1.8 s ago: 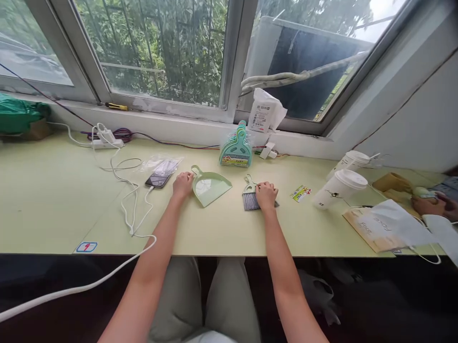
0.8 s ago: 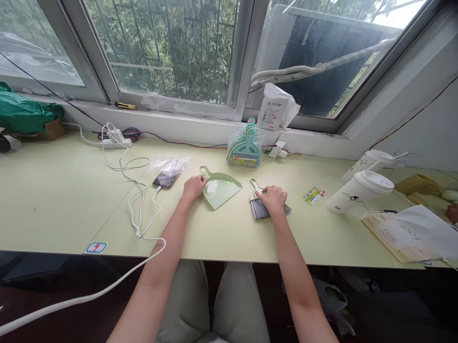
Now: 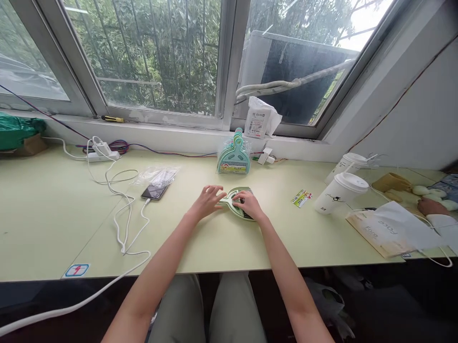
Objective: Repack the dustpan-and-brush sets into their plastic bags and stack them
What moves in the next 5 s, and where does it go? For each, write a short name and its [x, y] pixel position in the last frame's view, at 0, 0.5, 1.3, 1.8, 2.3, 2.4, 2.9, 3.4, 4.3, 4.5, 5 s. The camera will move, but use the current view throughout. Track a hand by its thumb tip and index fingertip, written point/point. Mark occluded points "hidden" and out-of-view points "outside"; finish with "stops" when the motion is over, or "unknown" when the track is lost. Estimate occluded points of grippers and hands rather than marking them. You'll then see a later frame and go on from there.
light green dustpan: [240, 203] [240, 203] [214, 191] [214, 191] [214, 191] [214, 190] [211, 188] [212, 183] [224, 178] [228, 181] [216, 194]
small green brush with grey bristles: [241, 203] [240, 205] [214, 192] [213, 194] [214, 194] [214, 194] [210, 188] [211, 184] [225, 178] [229, 182] [217, 195]
yellow-green label card: [301, 198] [301, 198] [302, 197] [246, 203] [249, 221] [250, 217] [212, 193] [216, 191] [227, 186] [230, 189] [224, 199]
clear plastic bag: [158, 176] [158, 176] [158, 176] [158, 176] [158, 176] [158, 176] [158, 176] [158, 176] [198, 188] [196, 189] [177, 183]
left hand: [223, 205]/[226, 197] [221, 202]/[225, 204] [211, 189]/[208, 185] [210, 188]/[210, 183] [211, 193]/[209, 185] [210, 192]/[209, 184] [206, 186]/[206, 183] [209, 193]/[207, 182] [196, 196]/[201, 196] [208, 192]/[204, 186] [185, 184]/[185, 183]
right hand: [233, 203]/[233, 200] [232, 202]/[233, 201] [275, 191]/[288, 188] [254, 212]/[253, 203] [248, 222]/[245, 213] [249, 221]/[245, 215] [203, 197]/[207, 186] [219, 191]/[229, 185] [227, 189]/[231, 186] [230, 189]/[233, 187] [225, 198]/[226, 194]

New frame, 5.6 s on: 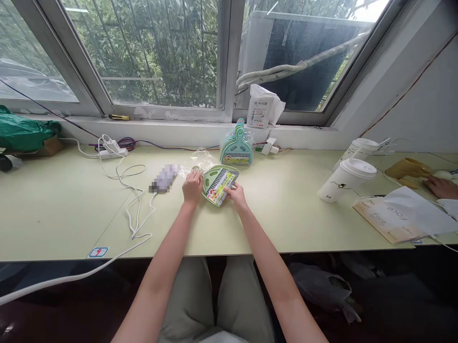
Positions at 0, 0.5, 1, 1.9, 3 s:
light green dustpan: [219, 183] [219, 176] [230, 170] [221, 174] [227, 177]
small green brush with grey bristles: [219, 183] [219, 176] [230, 170] [221, 174] [227, 177]
yellow-green label card: [223, 188] [221, 182] [233, 179] [224, 182] [227, 186]
clear plastic bag: [201, 164] [210, 162] [225, 165] [220, 177] [228, 176]
left hand: [201, 178]/[204, 173] [205, 171]/[210, 171] [222, 181]/[225, 178] [213, 181]/[213, 177] [220, 192]/[222, 188]
right hand: [222, 188]/[226, 184] [223, 184]/[227, 181] [232, 181]/[235, 180] [230, 181]/[230, 184] [240, 180]/[244, 172]

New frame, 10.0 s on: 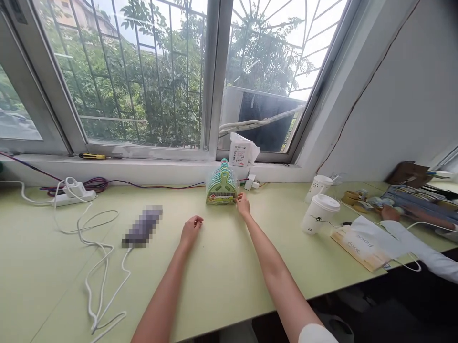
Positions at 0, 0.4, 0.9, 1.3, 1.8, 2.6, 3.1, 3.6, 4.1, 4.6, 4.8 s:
light green dustpan: [222, 191] [220, 199] [211, 216] [217, 216] [223, 217] [216, 216] [219, 219] [229, 225] [201, 225] [211, 230] [232, 244]
small green brush with grey bristles: [222, 191] [220, 199] [210, 216] [217, 216] [223, 217] [217, 218] [219, 222] [229, 228] [253, 231] [249, 233] [237, 239]
yellow-green label card: [221, 200] [221, 207] [213, 227] [222, 225] [228, 224] [232, 224] [256, 210] stops
clear plastic bag: [222, 190] [220, 197] [211, 215] [216, 213] [172, 199] [157, 201] stops
left hand: [199, 222]/[203, 222] [195, 213]/[193, 208] [203, 219]/[199, 214] [205, 220]/[205, 215] [162, 208]/[167, 204] [208, 216]/[209, 217] [209, 220]/[208, 214] [225, 229]/[225, 217] [189, 223]/[187, 229] [195, 227]/[194, 230] [219, 236]/[217, 240]
right hand: [237, 199]/[238, 197] [236, 200]/[234, 203] [222, 228]/[220, 230] [225, 223]/[228, 222] [231, 223]/[233, 218] [233, 220]/[234, 221] [232, 220]/[230, 220] [232, 219]/[233, 221] [246, 218]/[249, 222] [243, 224]/[245, 224] [232, 228]/[233, 228]

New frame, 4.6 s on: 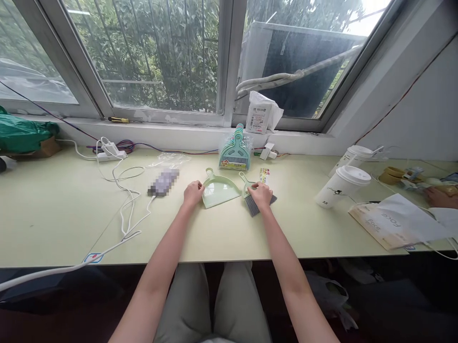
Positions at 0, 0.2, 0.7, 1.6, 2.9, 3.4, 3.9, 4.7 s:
light green dustpan: [219, 191] [237, 203] [241, 198] [232, 194] [219, 183] [220, 184] [217, 184] [210, 181]
small green brush with grey bristles: [255, 197] [242, 201] [241, 199] [233, 194] [219, 185] [220, 186] [218, 186] [211, 182]
yellow-green label card: [264, 175] [264, 175] [264, 175] [264, 175] [264, 175] [264, 175] [264, 175] [243, 187]
left hand: [204, 187]/[204, 189] [225, 195]/[223, 199] [219, 192]/[227, 189] [215, 188]/[217, 192] [213, 181]/[210, 176] [213, 182]/[211, 177] [212, 182]/[209, 177] [205, 180]/[202, 175]
right hand: [250, 188]/[252, 188] [238, 190]/[240, 191] [229, 193]/[230, 193] [222, 191]/[223, 191] unknown

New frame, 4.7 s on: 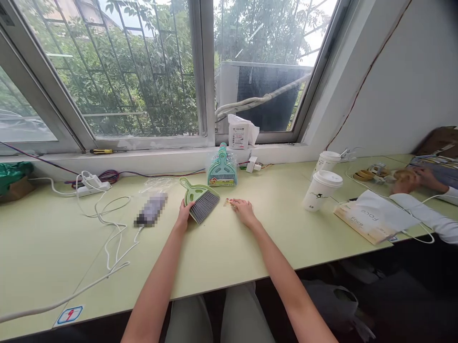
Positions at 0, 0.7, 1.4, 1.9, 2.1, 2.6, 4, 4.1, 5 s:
light green dustpan: [200, 202] [206, 201] [211, 198] [214, 200] [216, 199] [224, 203] [216, 194] stops
small green brush with grey bristles: [201, 203] [208, 202] [211, 198] [214, 200] [216, 199] [224, 203] [216, 194] stops
yellow-green label card: [233, 203] [229, 195] [215, 204] [218, 204] [219, 203] [229, 207] [221, 200] stops
clear plastic bag: [156, 185] [156, 185] [156, 185] [156, 185] [156, 186] [190, 191] [210, 180] [211, 181] [216, 195]
left hand: [195, 201]/[192, 197] [202, 200]/[199, 197] [209, 206]/[204, 196] [184, 190]/[181, 185] [179, 189]/[177, 190] [196, 200]/[195, 198] [209, 201]/[210, 195] [211, 202]/[213, 196] [212, 205]/[212, 200]
right hand: [237, 206]/[230, 202] [229, 198]/[228, 191] [223, 200]/[229, 192] [221, 203]/[222, 201] [221, 201]/[223, 200] [230, 205]/[231, 202] [224, 201]/[224, 199] stops

